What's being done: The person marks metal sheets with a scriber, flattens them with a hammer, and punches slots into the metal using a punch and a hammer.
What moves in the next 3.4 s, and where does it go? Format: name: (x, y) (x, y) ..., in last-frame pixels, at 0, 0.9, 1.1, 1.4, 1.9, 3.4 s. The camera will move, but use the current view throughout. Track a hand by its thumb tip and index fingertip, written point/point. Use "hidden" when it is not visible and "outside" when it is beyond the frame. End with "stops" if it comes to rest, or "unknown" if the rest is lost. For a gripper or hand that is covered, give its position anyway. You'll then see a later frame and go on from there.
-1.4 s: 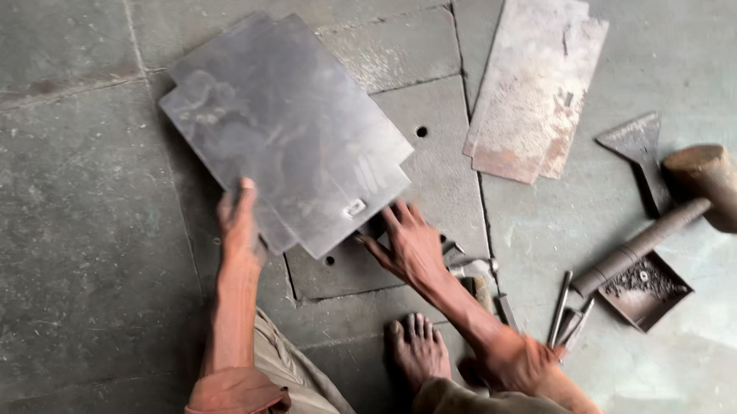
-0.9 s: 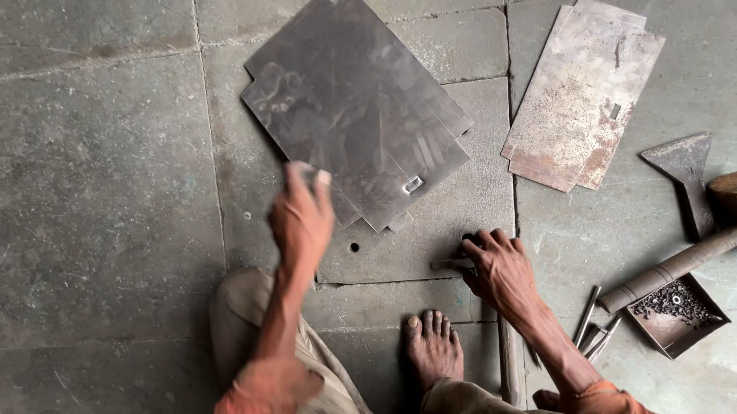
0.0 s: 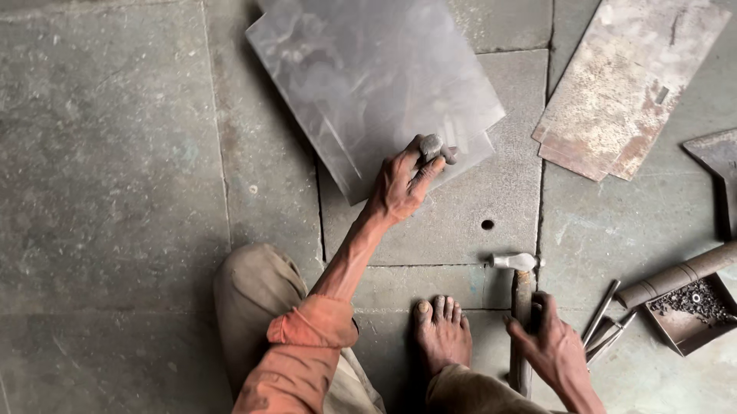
large grey notched metal sheet: (371, 86) (371, 86) (371, 86) (375, 70) (399, 139) (444, 120)
steel hammer with wooden handle: (522, 313) (552, 279) (526, 328) stops
short steel punch: (432, 151) (405, 150) (320, 177) (320, 208) hidden (367, 231)
left hand: (440, 160)/(444, 157) (412, 147)/(414, 149) (331, 169)/(335, 167) (300, 185)/(299, 177) (343, 184)/(342, 178) (369, 240)/(353, 221)
right hand: (511, 325)/(544, 309) (528, 284)/(540, 263) (522, 251)/(533, 228) (475, 112)/(471, 107) (485, 262)/(478, 246) (526, 234)/(513, 216)

